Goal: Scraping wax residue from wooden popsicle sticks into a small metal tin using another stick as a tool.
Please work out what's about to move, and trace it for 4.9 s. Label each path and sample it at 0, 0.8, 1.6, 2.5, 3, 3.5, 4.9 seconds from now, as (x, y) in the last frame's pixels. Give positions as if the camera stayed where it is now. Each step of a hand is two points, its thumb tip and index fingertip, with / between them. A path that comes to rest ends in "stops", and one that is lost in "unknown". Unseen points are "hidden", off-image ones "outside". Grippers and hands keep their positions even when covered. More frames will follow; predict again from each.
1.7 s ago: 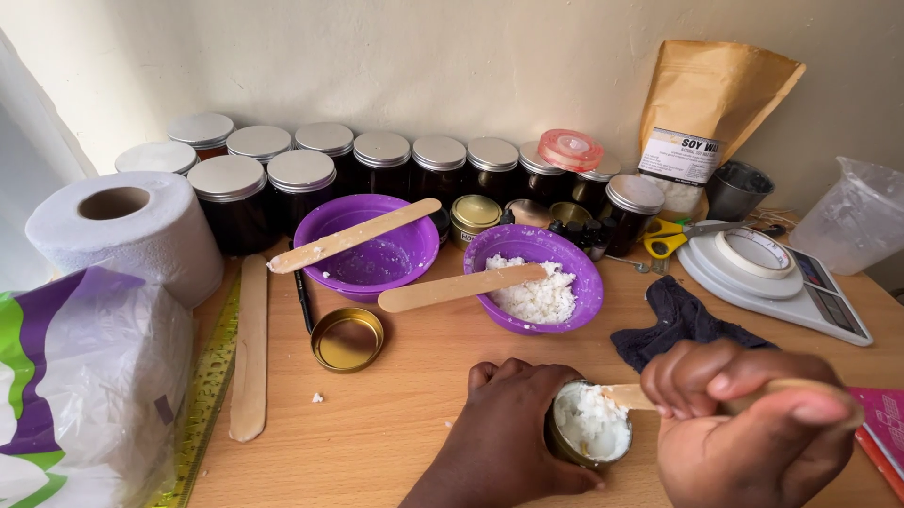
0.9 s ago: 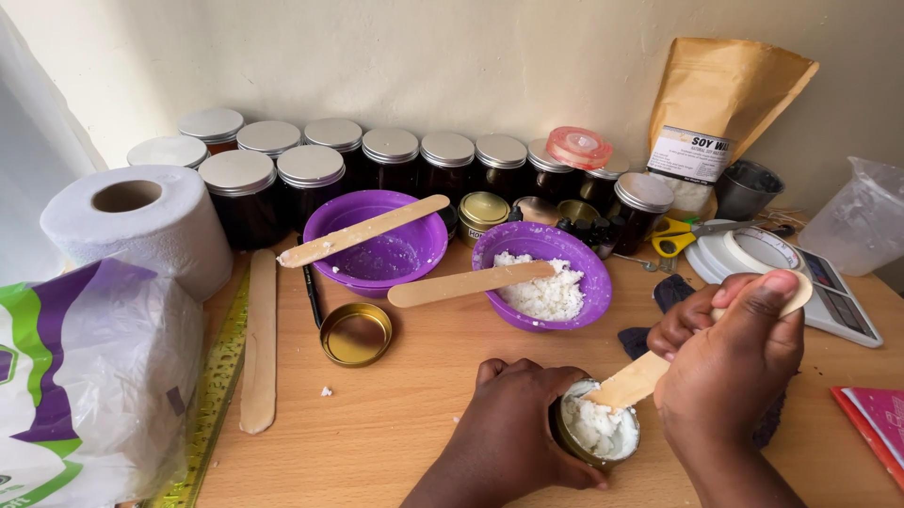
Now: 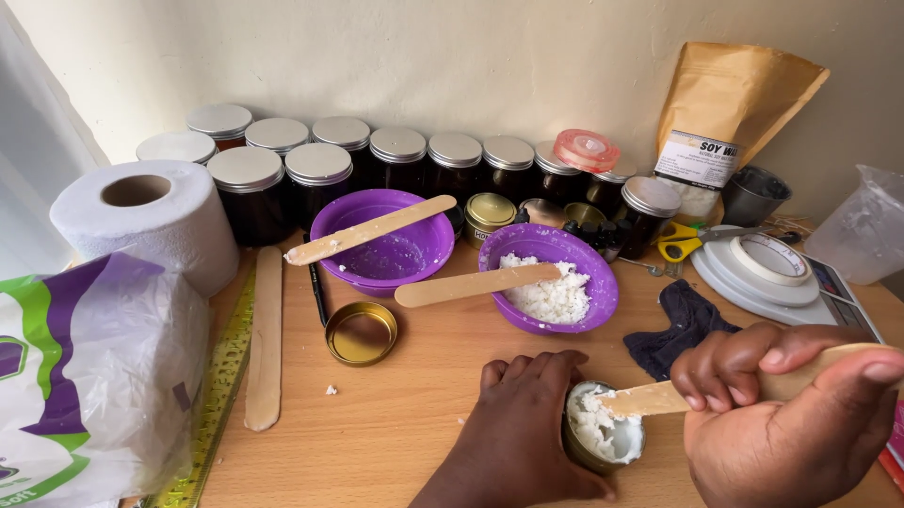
small gold metal tin: (603, 428) (589, 314) (581, 247) (565, 236) (564, 232) (552, 217) (626, 415)
wooden popsicle stick: (734, 385) (734, 364) (671, 311) (618, 349) (576, 358) (647, 334) (650, 318)
left hand: (605, 502)/(585, 366) (588, 344)/(571, 268) (529, 266)/(591, 221) (519, 250)/(570, 219) (530, 262)/(570, 224) (503, 243)/(547, 207) (635, 452)/(551, 368)
right hand: (894, 363)/(780, 369) (787, 348)/(718, 345) (698, 305)/(671, 313) (613, 360)/(591, 342) (585, 374)/(540, 352) (661, 340)/(629, 338) (660, 329)/(654, 322)

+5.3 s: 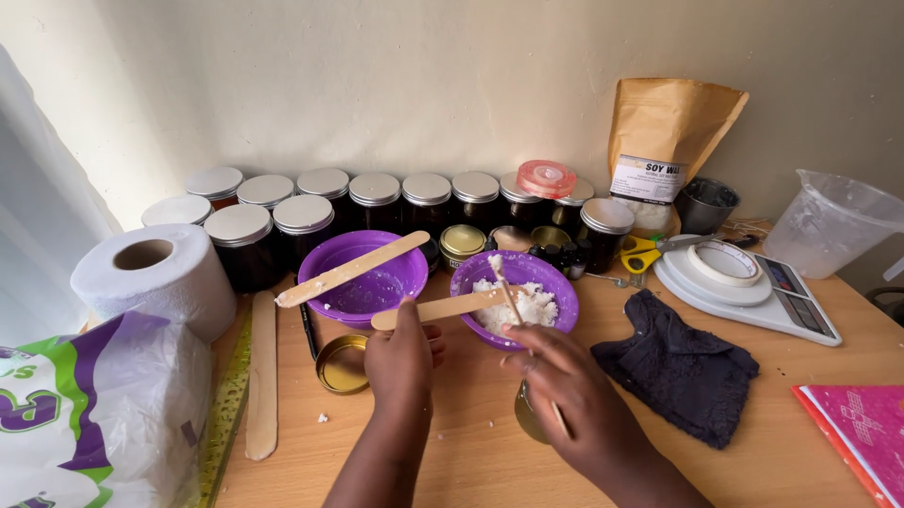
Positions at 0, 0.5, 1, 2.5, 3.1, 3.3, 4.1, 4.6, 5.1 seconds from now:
wooden popsicle stick: (528, 343) (534, 344) (538, 337) (599, 314) (578, 321) (572, 328) (637, 325) (572, 314) (623, 331)
wooden popsicle stick: (442, 308) (433, 311) (441, 309) (454, 318) (466, 327) (472, 329) (437, 320) stops
left hand: (411, 302)/(432, 330) (390, 311)/(429, 331) (394, 312)/(437, 335) (411, 305)/(453, 346) (431, 298)/(478, 312) (439, 300)/(481, 317) (397, 293)/(444, 305) (412, 292)/(460, 303) (415, 296)/(452, 316)
right hand: (534, 382)/(507, 364) (538, 376)/(519, 370) (548, 381)/(524, 375) (606, 315)/(609, 314) (586, 324)/(582, 322) (575, 325)/(568, 340) (662, 306)/(648, 322) (583, 331)/(568, 317) (663, 312)/(612, 322)

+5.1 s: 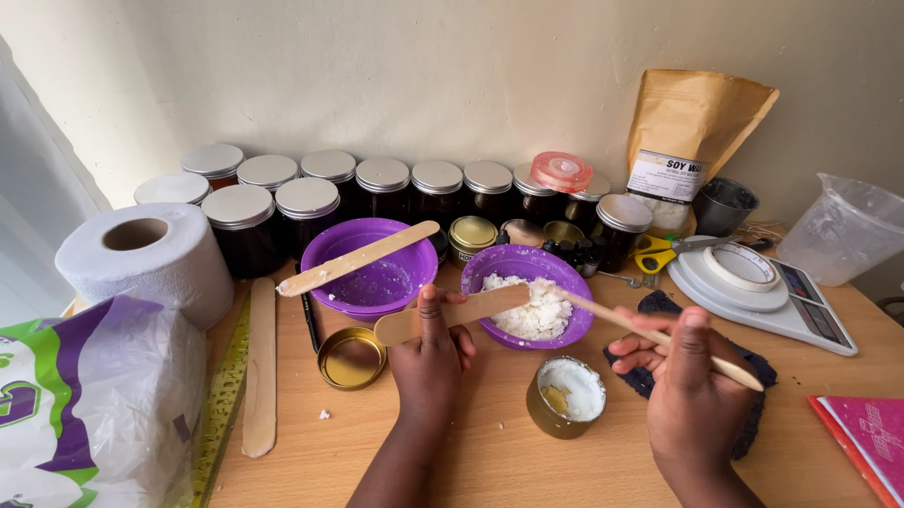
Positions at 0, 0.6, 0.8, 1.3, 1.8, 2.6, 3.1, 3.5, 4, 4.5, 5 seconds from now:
wooden popsicle stick: (646, 332) (617, 322) (631, 326) (633, 307) (613, 339) (590, 328) (615, 320) (579, 328) (584, 333) (638, 311) (652, 324)
wooden popsicle stick: (453, 312) (459, 314) (461, 313) (466, 309) (448, 306) (447, 307) (455, 310) (451, 306) (442, 296) (495, 324) (473, 302)
left hand: (425, 286)/(462, 308) (430, 290)/(468, 307) (426, 292)/(463, 302) (439, 284)/(473, 290) (439, 314)/(444, 313) (429, 315)/(438, 314) (437, 318)/(450, 318) (432, 315)/(448, 313) (419, 311)/(428, 306) (472, 334)/(486, 340) (454, 311)/(464, 309)
right hand: (691, 313)/(632, 321) (653, 327)/(650, 327) (668, 336)/(668, 333) (681, 301)/(655, 292) (618, 340)/(593, 329) (610, 338)/(581, 329) (635, 323)/(602, 318) (596, 343)/(570, 331) (601, 354)/(576, 337) (673, 325)/(668, 319) (689, 326)/(681, 328)

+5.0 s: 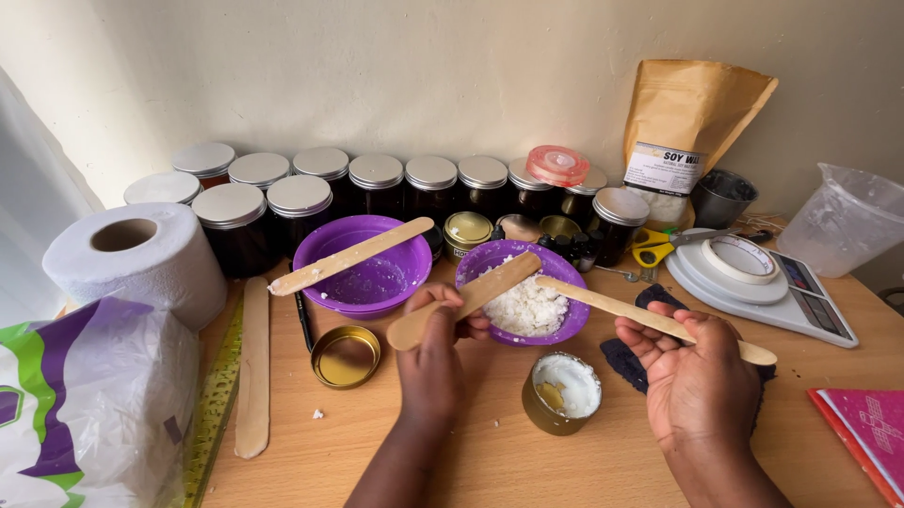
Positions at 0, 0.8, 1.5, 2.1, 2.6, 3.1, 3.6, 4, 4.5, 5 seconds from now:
wooden popsicle stick: (651, 319) (641, 316) (640, 303) (588, 298) (390, 279) (391, 282) (496, 281) (697, 319) (671, 356) (654, 362)
wooden popsicle stick: (466, 299) (453, 297) (454, 308) (449, 326) stops
left hand: (450, 308)/(460, 306) (432, 305)/(446, 300) (463, 287)/(457, 304) (540, 296)/(558, 322) (405, 256)/(422, 246) (401, 263)/(421, 246) (485, 272)/(522, 269) (510, 393)/(518, 432) (486, 414)/(494, 420) (523, 299)/(521, 296)
right hand: (689, 321)/(681, 323) (679, 316)/(646, 314) (682, 326)/(692, 308) (596, 354)/(605, 346) (485, 189)/(480, 190) (444, 214)/(444, 214) (538, 268)/(523, 217) (637, 314)/(639, 290) (630, 338)/(627, 314) (614, 348)/(611, 323)

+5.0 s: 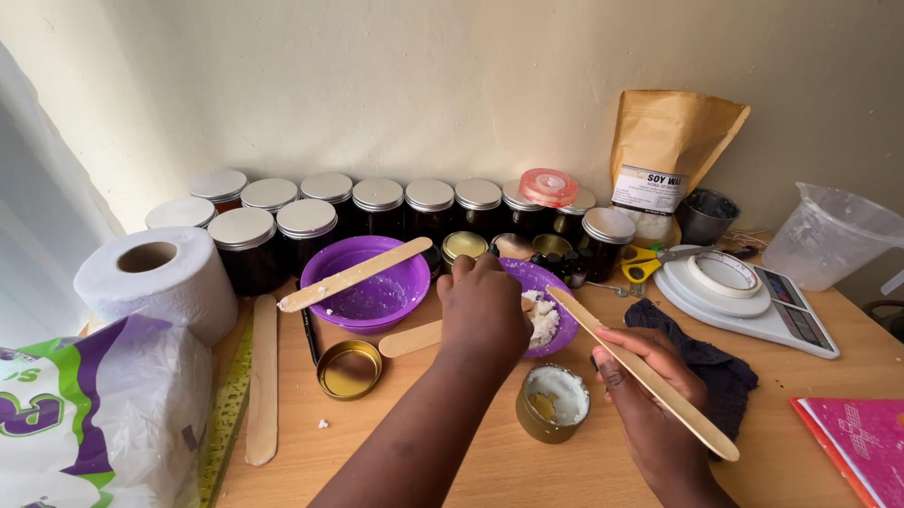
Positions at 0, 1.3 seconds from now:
wooden popsicle stick: (637, 368) (681, 350)
left hand: (516, 312)/(515, 309) (561, 459)/(524, 371)
right hand: (600, 356)/(597, 332) (695, 352)/(662, 338)

